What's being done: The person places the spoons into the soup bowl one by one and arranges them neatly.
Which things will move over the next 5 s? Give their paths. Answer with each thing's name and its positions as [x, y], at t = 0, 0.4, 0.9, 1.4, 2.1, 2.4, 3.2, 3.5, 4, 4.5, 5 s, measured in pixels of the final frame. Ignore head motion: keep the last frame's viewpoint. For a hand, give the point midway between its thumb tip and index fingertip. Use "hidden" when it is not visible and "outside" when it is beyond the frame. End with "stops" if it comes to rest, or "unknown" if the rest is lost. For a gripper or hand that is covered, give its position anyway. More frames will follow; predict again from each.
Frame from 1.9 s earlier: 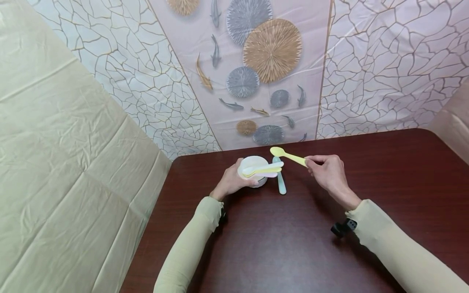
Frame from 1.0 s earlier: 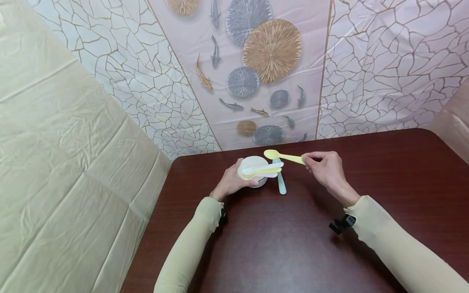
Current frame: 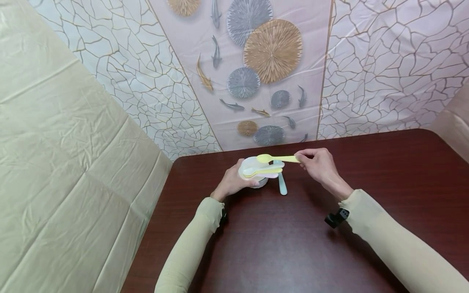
yellow plastic spoon: [278, 158] [275, 158] [272, 158] [269, 160] [265, 163] stops
right hand: [299, 155] [296, 154] [292, 154] [289, 154] [285, 155] [284, 155] [280, 157] [279, 157] [279, 159] [279, 156] [288, 152]

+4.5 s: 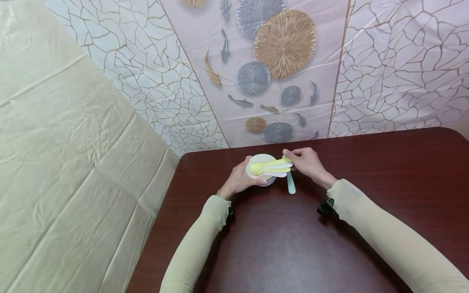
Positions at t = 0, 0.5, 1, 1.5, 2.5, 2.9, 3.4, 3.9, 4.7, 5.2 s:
right hand: [288, 154] [297, 150] [302, 156] [302, 163] [297, 174] [297, 178] [295, 181] [295, 184] [295, 187] [295, 188]

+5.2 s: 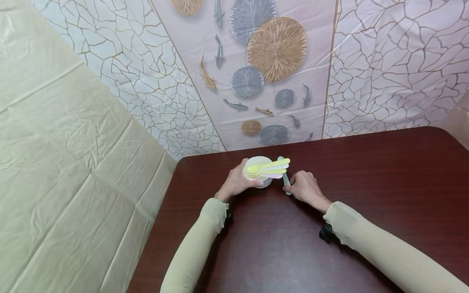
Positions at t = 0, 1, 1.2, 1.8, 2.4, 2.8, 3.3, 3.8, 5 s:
light blue plastic spoon: [285, 177] [284, 177] [284, 177] [284, 175] [286, 174] [288, 173] [290, 171] [294, 166] [296, 152]
right hand: [292, 189] [292, 189] [292, 189] [291, 187] [294, 183] [296, 180] [300, 176] [306, 171] [312, 157]

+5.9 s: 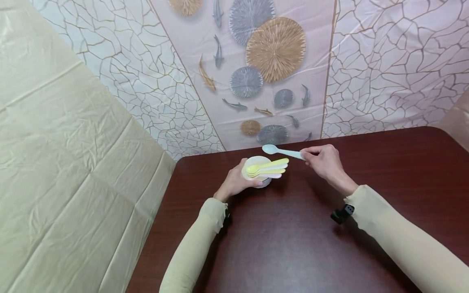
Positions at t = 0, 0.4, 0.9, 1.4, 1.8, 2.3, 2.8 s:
light blue plastic spoon: [284, 152] [277, 154] [271, 155] [267, 157] [265, 158] stops
right hand: [305, 152] [299, 150] [289, 147] [284, 149] [281, 149] stops

